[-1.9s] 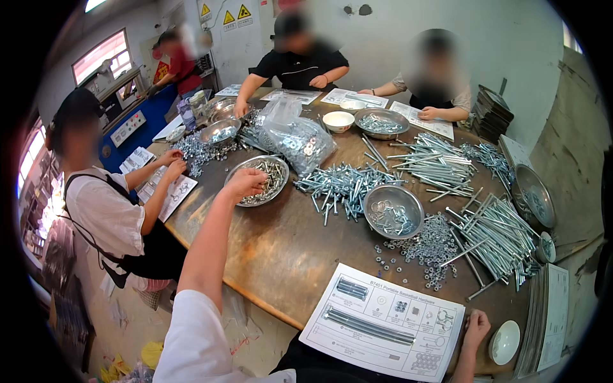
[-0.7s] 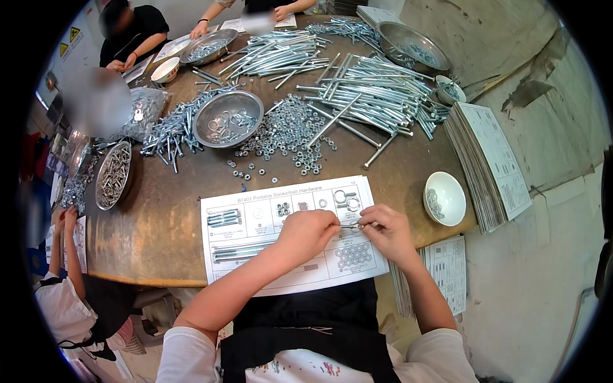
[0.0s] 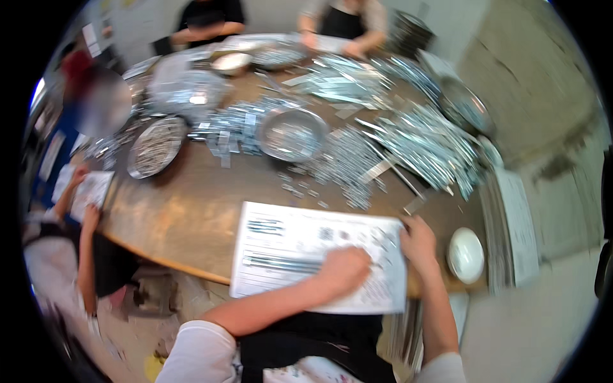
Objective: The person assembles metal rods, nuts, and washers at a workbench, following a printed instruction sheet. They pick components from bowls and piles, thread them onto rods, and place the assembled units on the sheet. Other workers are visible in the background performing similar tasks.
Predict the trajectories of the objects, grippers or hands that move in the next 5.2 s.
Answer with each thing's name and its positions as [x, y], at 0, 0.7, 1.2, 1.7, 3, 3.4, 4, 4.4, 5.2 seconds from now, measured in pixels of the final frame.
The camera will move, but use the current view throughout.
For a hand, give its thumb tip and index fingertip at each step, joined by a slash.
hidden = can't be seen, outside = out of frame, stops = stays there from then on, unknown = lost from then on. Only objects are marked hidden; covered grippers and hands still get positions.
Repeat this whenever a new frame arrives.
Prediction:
printed instruction sheet: [319, 259] [297, 259] [218, 251] [173, 233] [162, 207] [162, 207] [162, 207] [162, 207] [157, 234]
long metal pin with ring: [300, 261] [187, 240] stops
single long steel bolt: hidden hidden hidden hidden [175, 114] [174, 110] [174, 107] [129, 121] [117, 241]
left hand: [369, 273]/[362, 270] [253, 304]/[263, 305] [178, 281]/[187, 279] [137, 257]/[145, 254] [177, 118]/[176, 120] [173, 117]/[173, 118] [162, 117]/[159, 117] [110, 138]/[109, 138] [109, 230]/[107, 220]
right hand: [407, 231]/[404, 221] [394, 233]/[396, 227] [307, 236]/[305, 225] [243, 222]/[242, 217] [242, 213]/[246, 212] [243, 213]/[245, 212] [245, 211]/[247, 210] [245, 202]/[248, 204] [156, 245]/[152, 239]

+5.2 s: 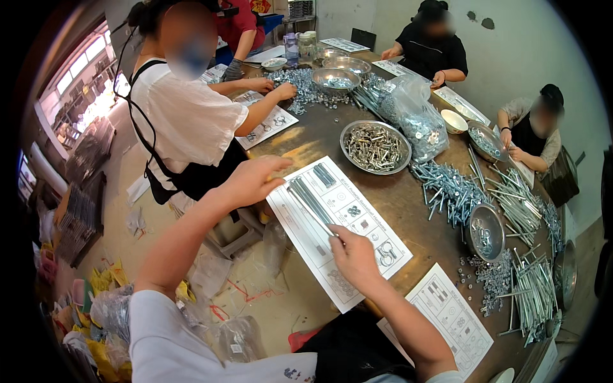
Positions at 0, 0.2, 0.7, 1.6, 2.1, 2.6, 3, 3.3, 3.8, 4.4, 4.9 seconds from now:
printed instruction sheet: [338, 228] [340, 226] [341, 228] [346, 230] [347, 235] [331, 216] [349, 226] [344, 227] stops
single long steel bolt: [311, 213] [300, 208] [301, 224] [316, 221] stops
pair of long steel bolts: hidden hidden hidden hidden [514, 298] [504, 300] [508, 307] [449, 329] [428, 335] [430, 336] [433, 339]
pair of long steel bolts: hidden hidden hidden hidden hidden hidden hidden hidden hidden [508, 332] [529, 329]
left hand: [283, 181]/[287, 169] [274, 180]/[277, 177] [283, 190]/[282, 187] [366, 236]/[371, 228] [389, 262]/[400, 247] [387, 254]/[399, 244] [404, 262]/[413, 253] [421, 288]/[427, 282] [405, 320]/[411, 310] [407, 321]/[410, 310] [411, 309]/[418, 303]
right hand: [334, 239]/[330, 228] [314, 229]/[313, 216] [323, 255]/[329, 243] [411, 294]/[419, 282] [506, 311]/[515, 299] [506, 301]/[507, 300] [503, 314]/[508, 307] [448, 338]/[451, 328] [494, 335]/[498, 327] [509, 331]/[509, 330] [522, 330]/[526, 325]

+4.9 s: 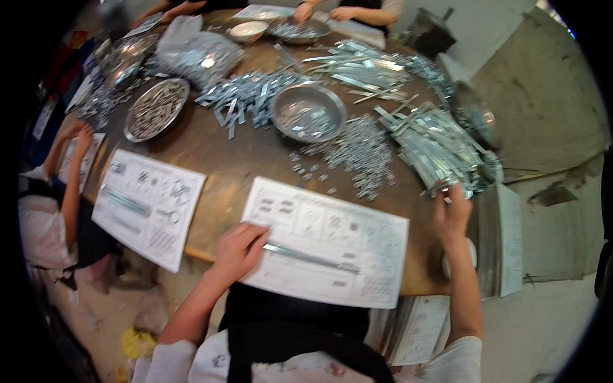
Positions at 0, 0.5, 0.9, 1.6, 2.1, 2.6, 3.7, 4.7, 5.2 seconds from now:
pair of long steel bolts: [310, 258] [296, 256] [300, 257] stops
pair of long steel bolts: [443, 188] [295, 245] [304, 248] stops
small steel nuts: hidden hidden hidden hidden [319, 177] [320, 172] [332, 221] stops
left hand: [261, 240]/[263, 230] [263, 249]/[260, 223] [259, 251]/[259, 235] [257, 251]/[258, 234] [259, 238]/[259, 222] [302, 181]/[302, 179] [318, 223]/[321, 217] [306, 194]/[303, 179] [224, 136]/[229, 132]
right hand: [434, 192]/[435, 184] [306, 246]/[301, 233] [353, 271]/[357, 261] [347, 270]/[352, 256] [357, 248]/[361, 233] [323, 175]/[327, 176] [337, 224]/[336, 218] [347, 228]/[354, 205] [256, 149]/[253, 136]

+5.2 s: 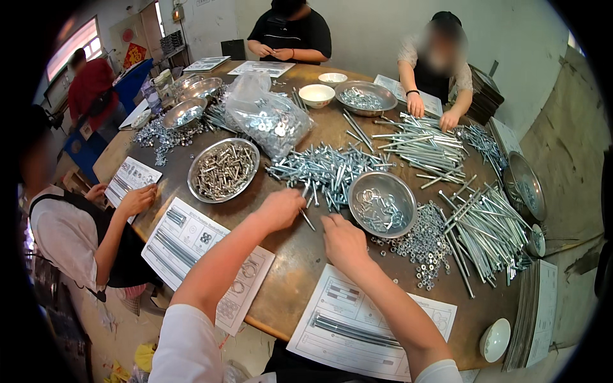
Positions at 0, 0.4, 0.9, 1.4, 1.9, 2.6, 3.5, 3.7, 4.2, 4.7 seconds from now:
pair of short steel bolts: [306, 217] [300, 239] [275, 187] [291, 214] [338, 243] [340, 266] [342, 291] stops
pair of short steel bolts: hidden [311, 194] [292, 223] [396, 263] [397, 279] [340, 290] [341, 296] stops
left hand: [293, 210]/[298, 207] [289, 236]/[290, 231] [271, 195]/[269, 193] [293, 223]/[291, 217] [330, 252]/[325, 246] [331, 270]/[328, 264] [329, 300]/[338, 285] [329, 299]/[337, 286] [319, 295]/[328, 278] [281, 265]/[283, 262]
right hand: [328, 233]/[327, 220] [316, 202]/[318, 196] [309, 211]/[310, 210] [390, 272]/[392, 270] [398, 285]/[398, 282] [338, 311]/[341, 308] [350, 306]/[357, 293] [353, 308]/[359, 293] [357, 304]/[366, 291] [483, 338]/[484, 336]

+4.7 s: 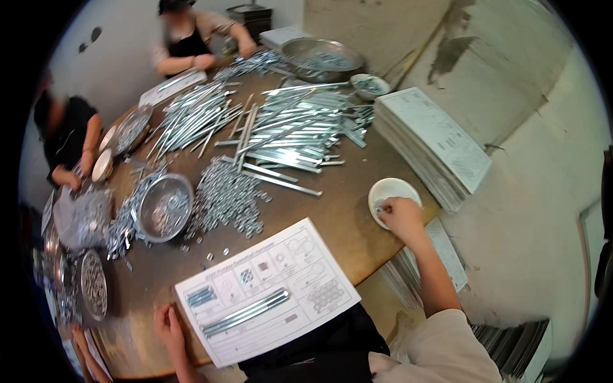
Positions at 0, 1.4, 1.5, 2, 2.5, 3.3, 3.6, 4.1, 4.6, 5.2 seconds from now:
small steel washer: [381, 209] [282, 259] stops
short metal pin with ring: hidden hidden hidden hidden [178, 218] [198, 264] [255, 260] [305, 243] [306, 250] [305, 248]
left hand: [170, 310]/[170, 307] [172, 310]/[172, 307] [173, 310]/[173, 307] [176, 309]/[176, 304] [177, 309]/[175, 303] [206, 255]/[204, 236] [257, 255]/[258, 239] [296, 245]/[298, 238] [303, 257]/[300, 250] [182, 204]/[180, 196]
right hand: [385, 212]/[386, 208] [292, 260]/[292, 255] [291, 261]/[291, 253] [231, 235]/[229, 230] [190, 220]/[189, 215] [210, 264]/[220, 261] [265, 258]/[270, 263] [307, 237]/[309, 241] [315, 240]/[314, 237] [321, 228]/[320, 227]

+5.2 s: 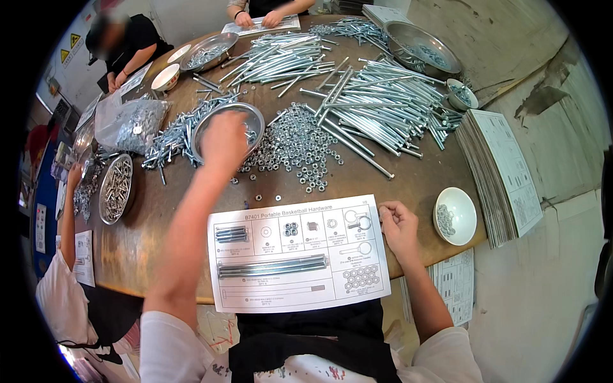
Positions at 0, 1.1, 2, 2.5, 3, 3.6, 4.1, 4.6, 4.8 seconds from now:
short metal pin with ring: [239, 129] [345, 192] [354, 214] stops
long metal pin with ring: hidden hidden hidden [124, 192] [119, 182] [339, 243] [360, 247] stops
left hand: [249, 135]/[249, 127] [342, 189]/[336, 198] [288, 188]/[289, 183] [136, 198]/[133, 199] [107, 173]/[115, 176] [344, 227]/[347, 242] [348, 254]/[351, 248] [343, 253]/[346, 247] [331, 252]/[337, 242]
right hand: [381, 211]/[379, 210] [352, 195]/[352, 188] [390, 207]/[389, 205] [400, 198]/[400, 199] [396, 190]/[392, 195] [346, 238]/[346, 227] [369, 246]/[366, 239] [369, 245]/[368, 238] [377, 239]/[376, 230]

